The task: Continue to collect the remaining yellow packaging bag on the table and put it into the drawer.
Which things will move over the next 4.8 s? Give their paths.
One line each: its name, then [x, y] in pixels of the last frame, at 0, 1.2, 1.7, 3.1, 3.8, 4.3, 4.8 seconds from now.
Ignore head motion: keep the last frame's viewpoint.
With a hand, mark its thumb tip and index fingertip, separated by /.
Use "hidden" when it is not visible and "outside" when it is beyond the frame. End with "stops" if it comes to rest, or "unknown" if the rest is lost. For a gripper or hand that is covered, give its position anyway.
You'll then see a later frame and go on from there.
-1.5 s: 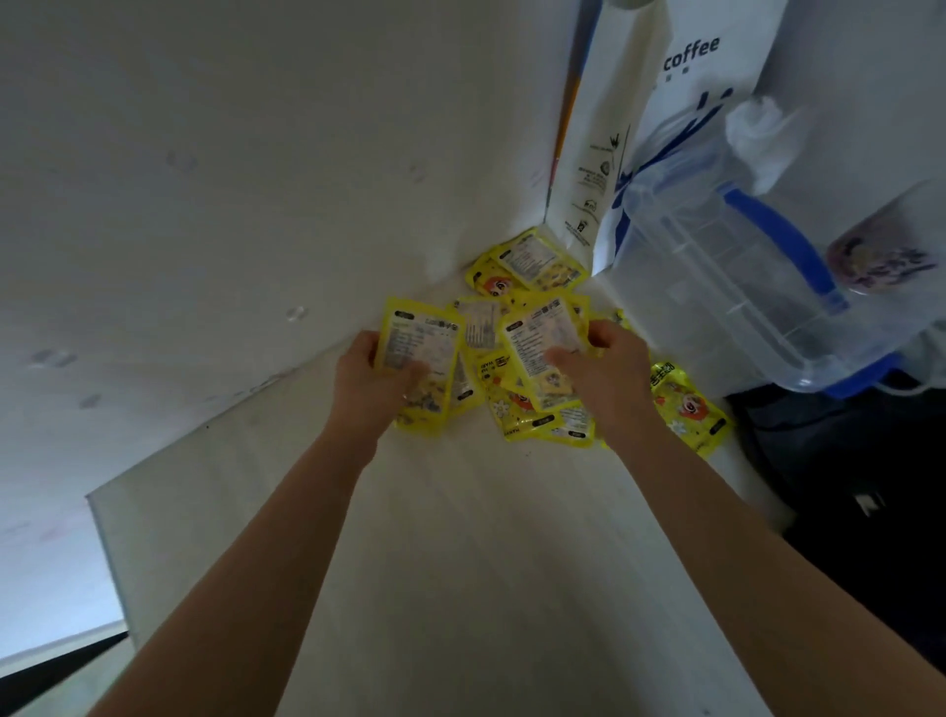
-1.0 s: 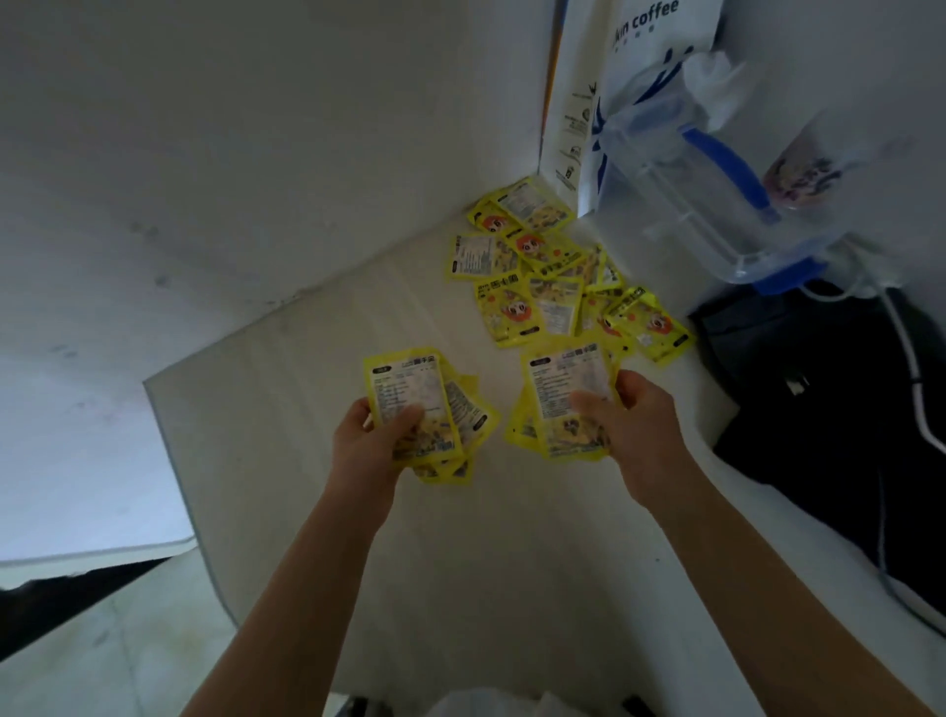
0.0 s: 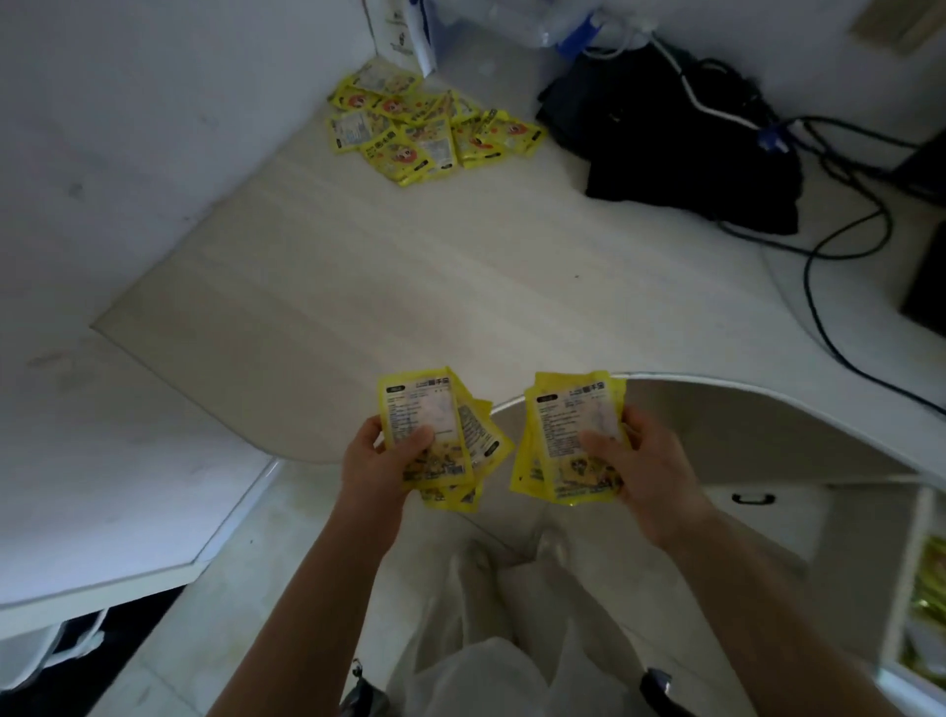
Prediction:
bunch of yellow snack packets: [433, 433] outside outside outside outside outside hidden
bunch of yellow snack packets: [572, 436] outside outside outside outside outside hidden
left hand: [430, 437]/[418, 425] outside outside outside outside [746, 672]/[722, 635] [572, 512]/[559, 487]
right hand: [578, 437]/[580, 418] outside outside outside outside [858, 660]/[825, 619] [704, 482]/[686, 454]

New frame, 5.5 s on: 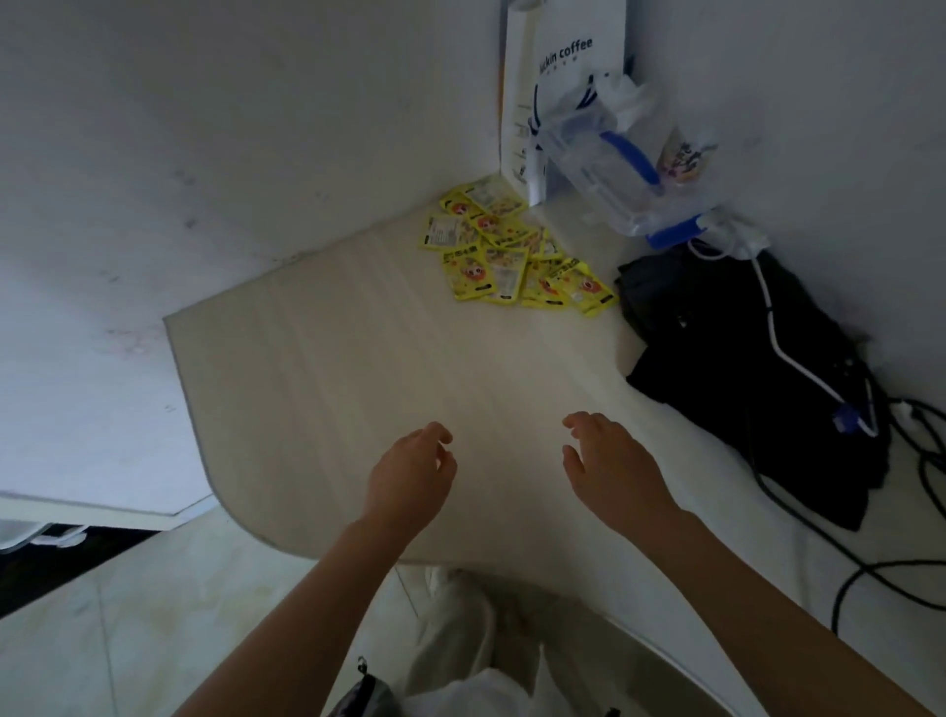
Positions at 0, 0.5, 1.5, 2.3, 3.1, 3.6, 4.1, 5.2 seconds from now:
bunch of yellow snack packets: [470, 272] [470, 272] [471, 266] [454, 287] [498, 275] [509, 276] [506, 275] [490, 294]
bunch of yellow snack packets: [579, 287] [579, 287] [558, 284] [569, 306] [552, 282] [549, 284] [544, 282] [519, 302]
left hand: [445, 446]/[448, 433] [432, 343]/[435, 339] [475, 258]/[437, 259] [448, 288]/[435, 274] [492, 274]/[479, 264] [503, 274]/[486, 264] [500, 270]/[482, 261] [497, 292]/[479, 284]
right hand: [566, 441]/[565, 415] [562, 351]/[562, 336] [577, 305]/[568, 286] [559, 304]/[581, 282] [537, 276]/[566, 267] [540, 263]/[565, 269] [534, 268]/[549, 270] [510, 280]/[518, 278]

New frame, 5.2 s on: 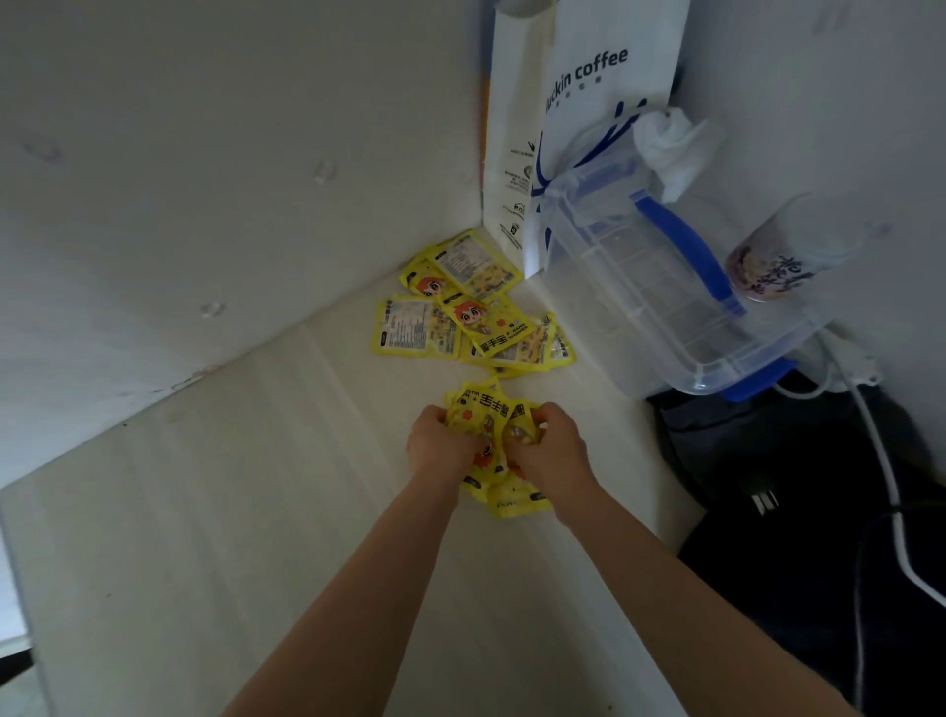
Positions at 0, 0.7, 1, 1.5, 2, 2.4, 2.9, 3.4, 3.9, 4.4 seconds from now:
bunch of yellow snack packets: [476, 433] [404, 360] [412, 323] [416, 337] [417, 384] [409, 427] [435, 581] outside outside outside
bunch of yellow snack packets: [519, 461] [522, 366] [515, 328] [482, 335] [491, 385] [537, 431] [609, 620] outside outside outside
left hand: [486, 443]/[460, 424] [413, 364]/[384, 351] [406, 327]/[383, 291] [407, 344]/[397, 324] [408, 389]/[388, 364] [405, 429]/[387, 416] [436, 590]/[417, 575] outside outside outside
right hand: [505, 436]/[517, 425] [510, 353]/[535, 337] [510, 313]/[517, 326] [483, 321]/[500, 326] [489, 383]/[505, 384] [534, 423]/[543, 423] [612, 580]/[611, 579] outside outside outside

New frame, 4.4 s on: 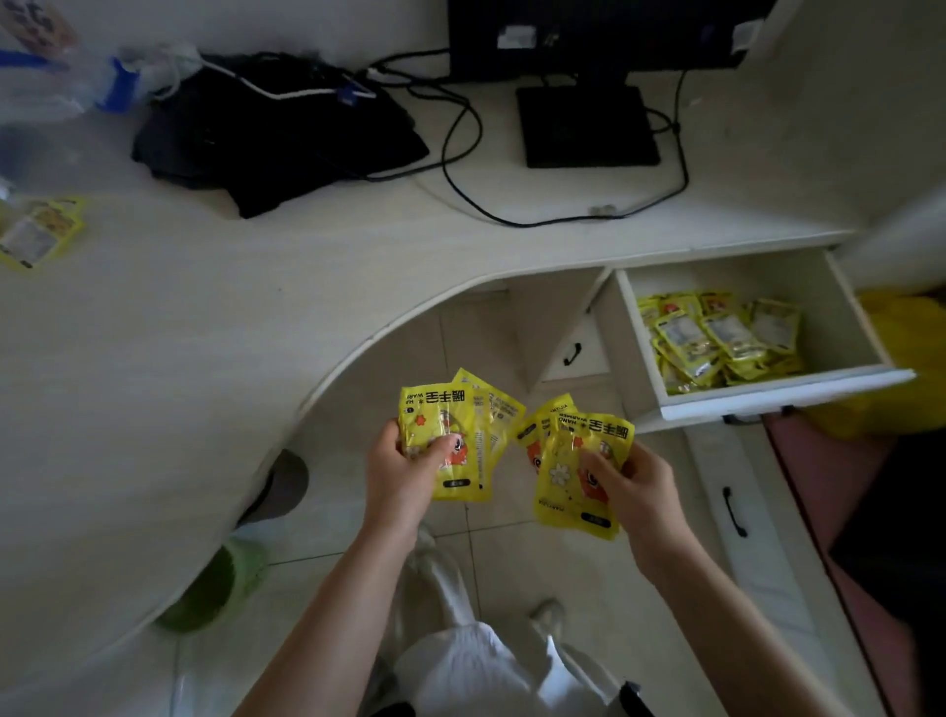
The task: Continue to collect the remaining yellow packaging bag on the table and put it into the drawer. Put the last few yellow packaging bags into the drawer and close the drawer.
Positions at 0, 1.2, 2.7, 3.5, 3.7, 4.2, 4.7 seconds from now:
bunch of yellow snack packets: [451, 439] [705, 356] [706, 362] [706, 362] [706, 362] hidden hidden
bunch of yellow snack packets: [579, 467] [839, 343] [779, 353] [779, 353] [779, 353] hidden hidden
left hand: [456, 438]/[437, 429] [720, 344]/[683, 345] [706, 362]/[679, 354] [661, 423]/[643, 409] [594, 459]/[573, 445] [361, 482]/[345, 472] [182, 385]/[172, 381]
right hand: [586, 452]/[585, 450] [829, 337]/[831, 345] [813, 339]/[796, 339] [720, 366]/[700, 356] [655, 395]/[631, 385] [444, 398]/[434, 388] [249, 292]/[234, 285]

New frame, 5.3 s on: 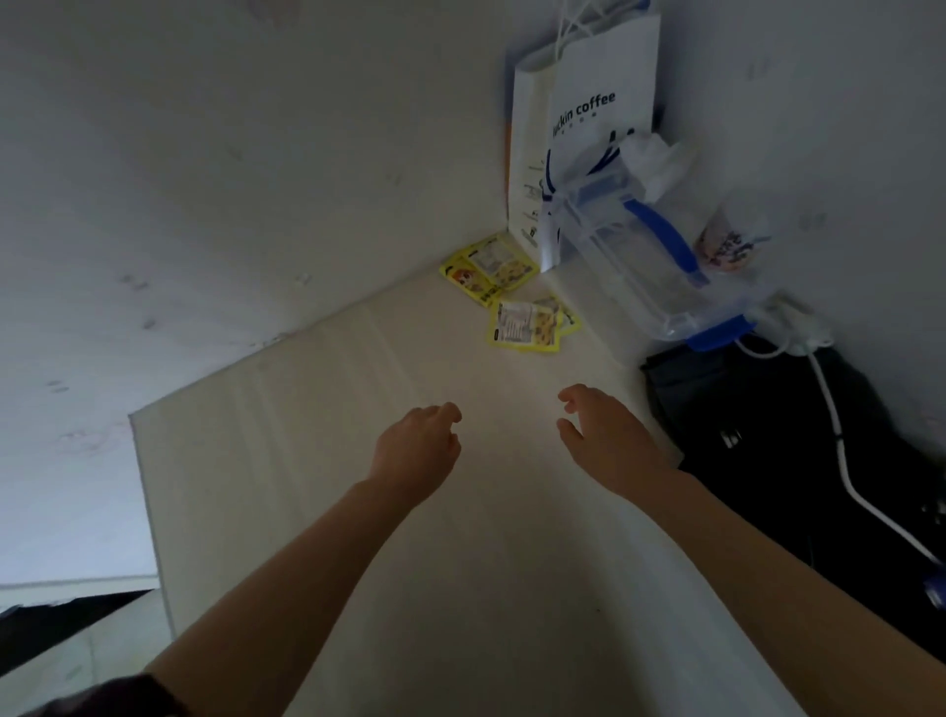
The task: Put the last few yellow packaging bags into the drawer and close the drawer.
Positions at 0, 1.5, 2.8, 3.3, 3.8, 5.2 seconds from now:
pair of yellow snack packets: [489, 268] [489, 293] [460, 301] [454, 345] [445, 462] outside
pair of yellow snack packets: [529, 325] [528, 327] [529, 331] [544, 369] [566, 486] outside
left hand: [452, 427]/[458, 411] [483, 287]/[502, 265] [450, 302]/[469, 262] [452, 350]/[442, 325] [456, 468]/[443, 453] outside
right hand: [562, 418]/[560, 394] [533, 357]/[535, 329] [536, 326]/[535, 302] [546, 364]/[552, 344] [568, 480]/[588, 461] outside

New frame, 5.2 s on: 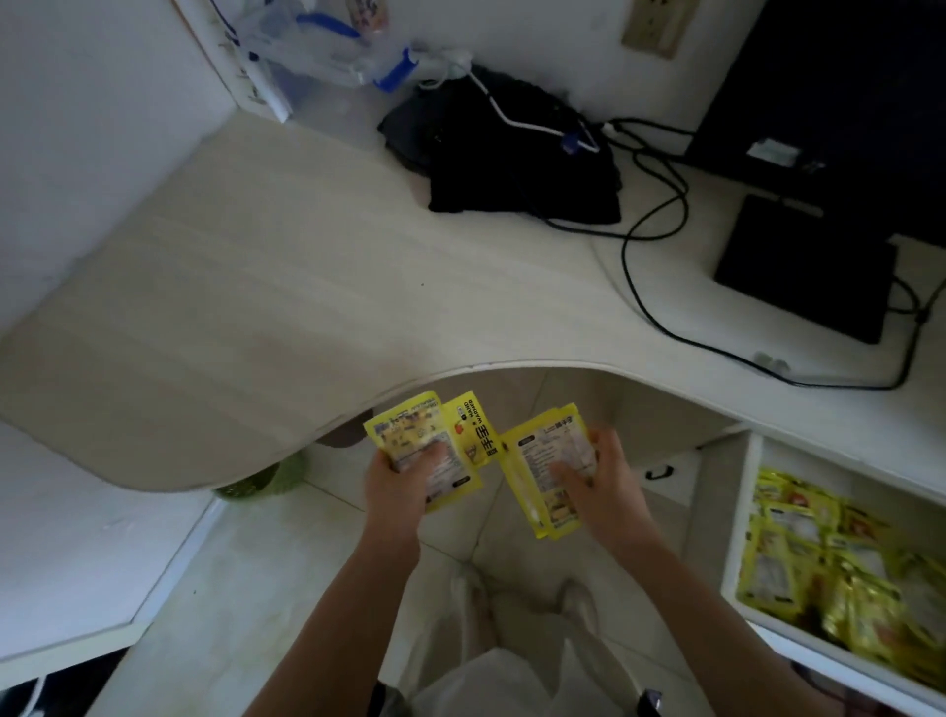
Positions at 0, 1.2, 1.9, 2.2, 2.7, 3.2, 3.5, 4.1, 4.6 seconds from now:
pair of yellow snack packets: [430, 448] [762, 573] [760, 591] [756, 599] [763, 593] [760, 568] stops
pair of yellow snack packets: [550, 469] [913, 649] [875, 638] [864, 652] [869, 648] [868, 625] stops
white wooden drawer: [843, 562] [843, 562] [843, 562] [843, 562] [843, 562] [843, 562] [843, 562] [854, 589] [862, 550]
left hand: [445, 451]/[433, 440] [917, 634]/[879, 613] [881, 614]/[803, 572] [861, 615]/[805, 572] [853, 620]/[815, 571] [815, 647]/[811, 650] [784, 654]/[787, 676] [788, 644]/[777, 644] [796, 578]/[802, 588]
right hand: [557, 463]/[574, 448] outside outside outside outside outside outside outside outside

